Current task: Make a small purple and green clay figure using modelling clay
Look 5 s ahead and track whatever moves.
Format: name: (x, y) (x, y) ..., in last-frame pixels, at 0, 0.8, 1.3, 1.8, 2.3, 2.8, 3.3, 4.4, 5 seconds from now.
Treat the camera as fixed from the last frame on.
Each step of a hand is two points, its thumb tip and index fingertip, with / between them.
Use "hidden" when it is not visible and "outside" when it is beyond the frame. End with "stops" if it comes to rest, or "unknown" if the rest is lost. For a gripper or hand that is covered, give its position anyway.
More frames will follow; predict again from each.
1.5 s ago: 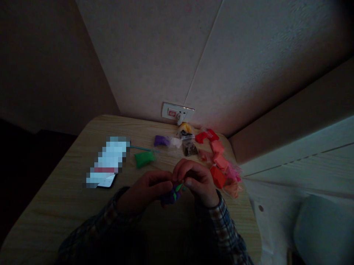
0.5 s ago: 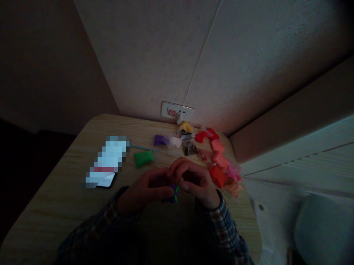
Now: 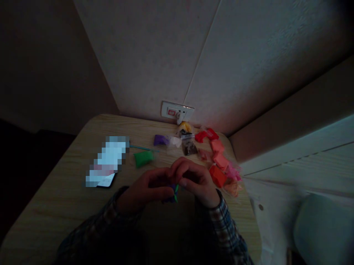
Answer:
purple and green clay figure: (172, 195) (173, 195) (170, 182) (168, 180) (170, 178) (169, 171) hidden (174, 177) (170, 183)
left hand: (176, 192)/(176, 182) (176, 193)/(176, 185) (180, 187)/(172, 180) (176, 180)/(172, 175) (176, 180)/(173, 174) (170, 168)/(170, 167) unknown
right hand: (179, 183)/(178, 186) (180, 180)/(177, 185) (183, 174)/(176, 175) (178, 173)/(176, 175) (186, 166)/(177, 163) (189, 158)/(182, 157) (182, 168)/(179, 161) (181, 177)/(181, 173) (202, 161)/(200, 156)

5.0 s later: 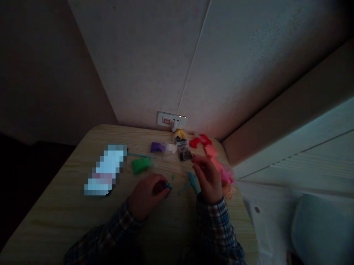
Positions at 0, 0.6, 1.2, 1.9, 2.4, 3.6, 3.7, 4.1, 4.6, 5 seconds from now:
bag of green clay: (142, 165) (142, 165) (142, 165) (142, 165) (142, 165) (142, 165) (142, 165) (142, 165) (144, 164) (153, 171)
left hand: (170, 189)/(169, 187) (168, 190)/(166, 182) (163, 180)/(162, 173) (159, 182)/(159, 186) (164, 173)/(161, 171) unknown
right hand: (195, 166)/(194, 161) (203, 163)/(201, 160) (204, 163)/(201, 160) (190, 167)/(187, 165) (174, 177)/(172, 174) (170, 180)/(162, 179) (170, 181)/(159, 176) (166, 183)/(166, 184) (176, 171)/(176, 172) (173, 172)/(171, 172)

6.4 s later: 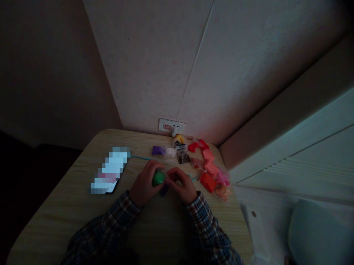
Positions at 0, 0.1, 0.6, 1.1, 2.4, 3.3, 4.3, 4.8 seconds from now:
bag of green clay: (159, 177) (159, 177) (162, 179) (158, 179) (132, 169) stops
clear bag of dark brown clay: (183, 156) (183, 156) (183, 156) (183, 156) (169, 166) (154, 163) (168, 160) (168, 159)
left hand: (164, 178)/(164, 170) (167, 180)/(165, 170) (164, 174)/(162, 176) (162, 172)/(161, 177) (159, 169)/(160, 163) (150, 164)/(145, 160) (159, 169)/(163, 169) (160, 170)/(163, 170)
right hand: (164, 180)/(166, 177) (166, 178)/(168, 179) (172, 175)/(171, 179) (167, 175)/(165, 178) (159, 175)/(168, 153) (162, 173)/(164, 175) (160, 173)/(160, 176) (163, 173)/(158, 175)

